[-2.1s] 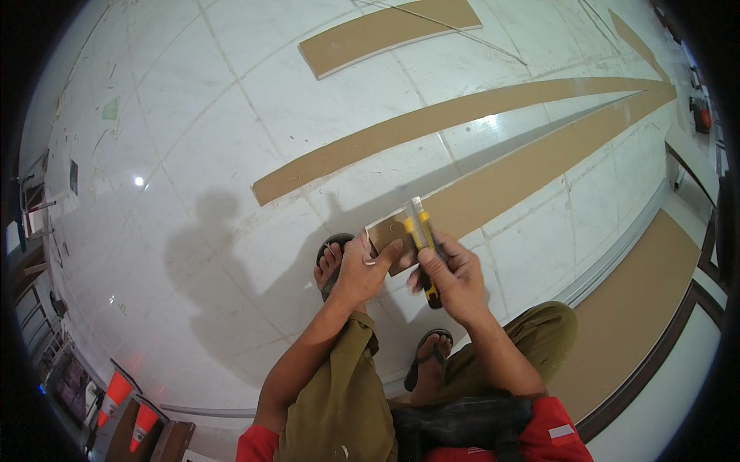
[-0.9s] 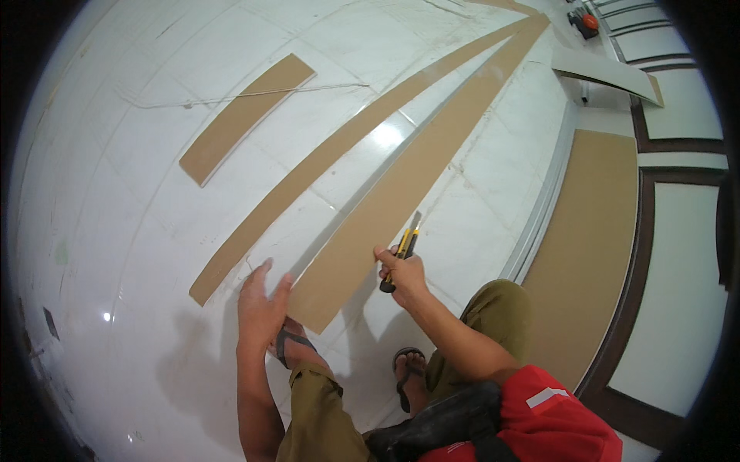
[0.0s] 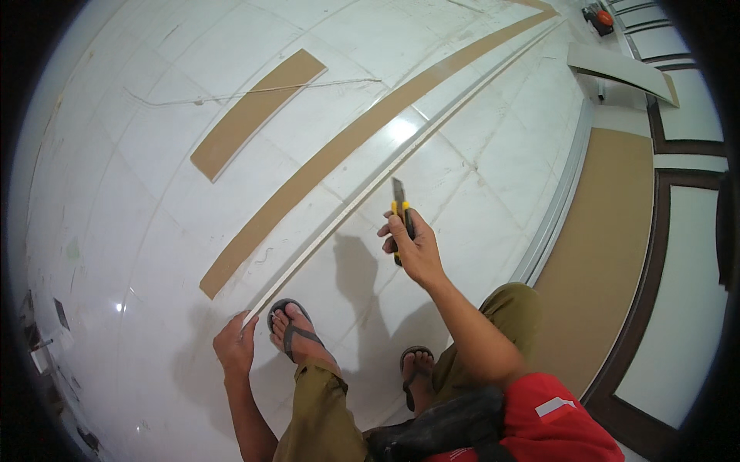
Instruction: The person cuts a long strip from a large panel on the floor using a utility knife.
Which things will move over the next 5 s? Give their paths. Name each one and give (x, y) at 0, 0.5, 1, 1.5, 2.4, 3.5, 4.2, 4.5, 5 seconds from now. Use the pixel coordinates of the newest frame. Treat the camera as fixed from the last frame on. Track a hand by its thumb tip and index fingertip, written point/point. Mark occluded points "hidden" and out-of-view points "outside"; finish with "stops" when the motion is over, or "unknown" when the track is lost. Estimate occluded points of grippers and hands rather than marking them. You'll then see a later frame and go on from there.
yellow and black utility knife: (401, 219) (410, 176) (412, 154) (422, 153) (422, 159) (408, 175) (393, 186) (404, 171) (401, 178)
long wide brown drywall strip: (393, 165) (385, 162) (387, 161) (390, 161) (390, 164) (383, 167) (377, 175) stops
right hand: (394, 213)/(388, 223) (407, 158)/(405, 180) (408, 134)/(407, 159) (416, 135)/(419, 161) (416, 139)/(418, 167) (403, 157)/(404, 182) (389, 168)/(391, 193) (401, 148)/(396, 164) (393, 149)/(394, 175)

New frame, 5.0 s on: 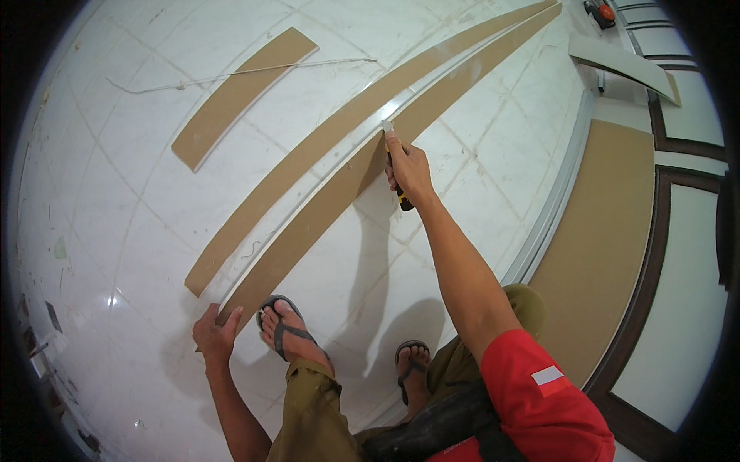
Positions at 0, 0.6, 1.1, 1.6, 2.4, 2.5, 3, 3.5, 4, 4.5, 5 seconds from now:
yellow and black utility knife: (395, 165) (390, 170) (377, 186) (375, 182) (360, 204) (362, 204) (355, 208) (358, 213) (355, 218) (352, 215) (347, 230)
long wide brown drywall strip: (372, 159) (369, 164) (382, 151) (383, 148) (376, 159) stops
right hand: (387, 135)/(388, 162) (379, 142)/(383, 172) (368, 155)/(370, 189) (363, 155)/(365, 188) (348, 177)/(355, 208) (348, 178)/(355, 209) (340, 182)/(349, 210) (345, 183)/(347, 210) (340, 189)/(345, 217) (335, 190)/(342, 218) (330, 205)/(338, 232)

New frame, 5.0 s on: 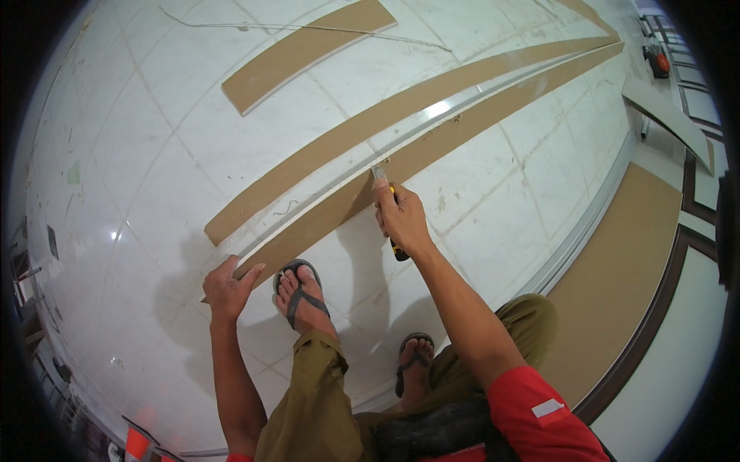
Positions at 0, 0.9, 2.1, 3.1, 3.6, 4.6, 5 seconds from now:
yellow and black utility knife: (391, 208) (382, 213) (371, 213) (358, 220) (351, 233) (337, 244) (337, 246)
long wide brown drywall strip: (430, 147) (427, 149) (424, 149) (422, 153) (419, 157) (416, 157) (412, 151)
left hand: (262, 267)/(244, 263) (261, 269)/(244, 263) (263, 265)/(243, 268) (264, 267)/(245, 264) (265, 266)/(245, 269) (286, 255)/(264, 254) (286, 241)/(262, 240)
right hand: (380, 179)/(379, 208) (370, 182)/(371, 212) (357, 185)/(362, 212) (341, 198)/(348, 222) (335, 210)/(342, 234) (325, 231)/(326, 244) (327, 235)/(325, 246)

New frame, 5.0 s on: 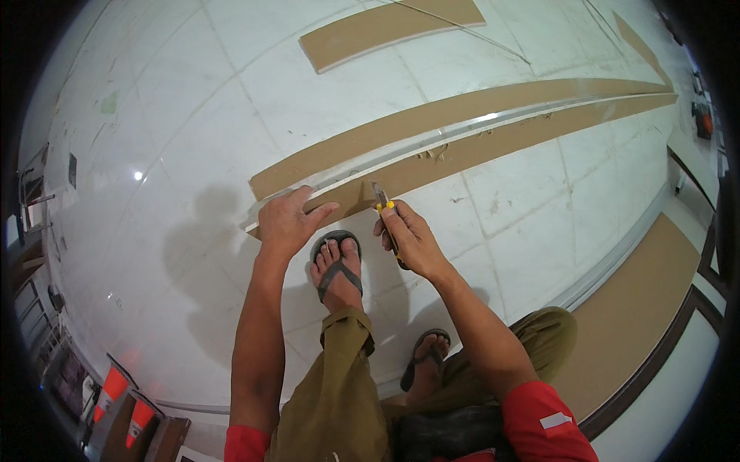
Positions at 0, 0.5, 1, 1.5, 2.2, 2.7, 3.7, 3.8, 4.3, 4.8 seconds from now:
yellow and black utility knife: (390, 224) (436, 200) (426, 198) (390, 213) (451, 171) (448, 180) (464, 170) (461, 170) (437, 201) (444, 181)
left hand: (336, 209)/(310, 203) (338, 215)/(312, 214) (337, 213)/(308, 213) (339, 214)/(311, 214) (337, 217)/(308, 221) stops
right hand: (384, 210)/(377, 221) (433, 178)/(423, 192) (418, 178)/(415, 203) (376, 211)/(383, 223) (417, 177)/(447, 170) (434, 177)/(441, 180) (442, 169)/(453, 179) (444, 166)/(453, 177) (425, 214)/(437, 205) (428, 177)/(437, 170)

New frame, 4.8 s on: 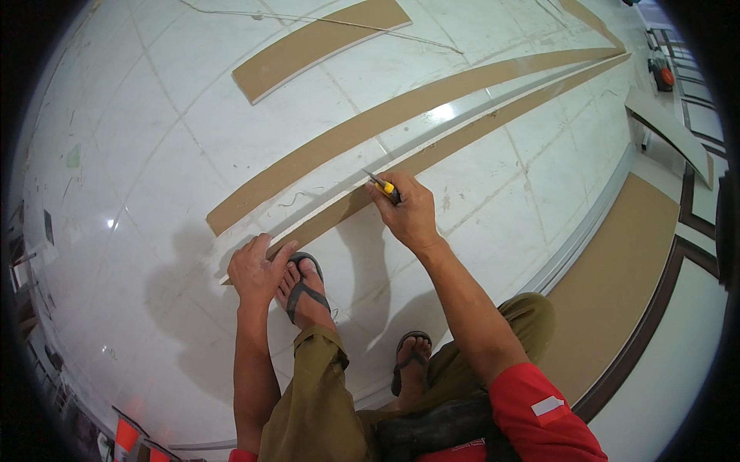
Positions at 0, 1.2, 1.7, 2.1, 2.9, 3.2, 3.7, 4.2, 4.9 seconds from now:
yellow and black utility knife: (388, 189) (375, 193) (451, 157) (436, 165) (482, 139) (488, 144) (491, 136) (498, 127) (491, 129)
long wide brown drywall strip: (431, 155) (432, 153) (418, 159) (408, 167) (445, 145) (442, 141) (446, 138) stops
right hand: (371, 189)/(380, 180) (365, 191)/(372, 186) (429, 144)/(431, 150) (410, 160)/(415, 166) (462, 119)/(465, 129) (477, 117)/(473, 129) (480, 112)/(478, 122) (490, 106)/(488, 118) (481, 110)/(480, 123)

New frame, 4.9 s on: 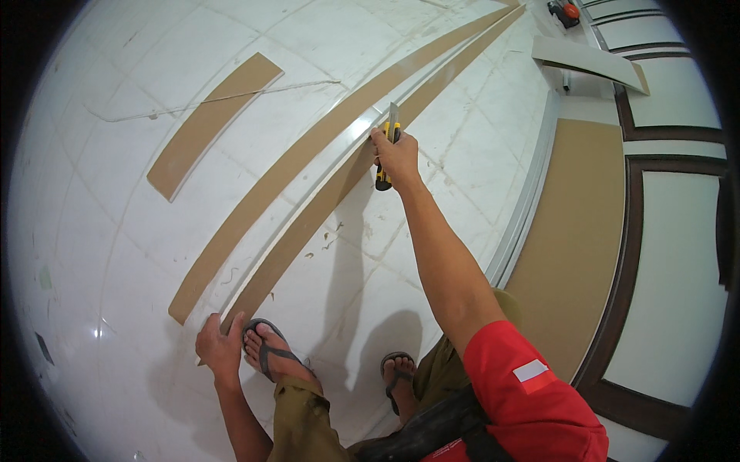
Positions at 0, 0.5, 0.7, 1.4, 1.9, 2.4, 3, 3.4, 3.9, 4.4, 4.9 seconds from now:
yellow and black utility knife: (388, 143) (388, 274) (379, 330) (383, 316) (365, 305) (361, 290) (387, 298) (360, 289) (269, 281) (275, 291) (265, 291)
long wide brown drywall strip: (351, 169) (353, 159) (347, 154) (308, 187) (322, 194) (316, 190) (317, 185) (313, 198) (315, 203) (314, 214) (318, 211)
left hand: (239, 315)/(224, 327) (231, 312)/(215, 313) (216, 298)/(205, 297) (216, 299)/(201, 284) (233, 316)/(215, 310) (232, 293)/(221, 274) (231, 292)/(222, 264) (235, 295)/(217, 272) (236, 310)/(214, 289) (242, 314)/(222, 309) (236, 307)/(220, 308)
right hand: (371, 129)/(376, 142) (364, 294)/(379, 292) (368, 340)/(376, 328) (382, 332)/(383, 315) (363, 319)/(366, 307) (346, 301)/(349, 295) (368, 318)/(367, 293) (358, 297)/(355, 282) (266, 289)/(266, 265) (270, 293)/(272, 285) (259, 290)/(264, 294)

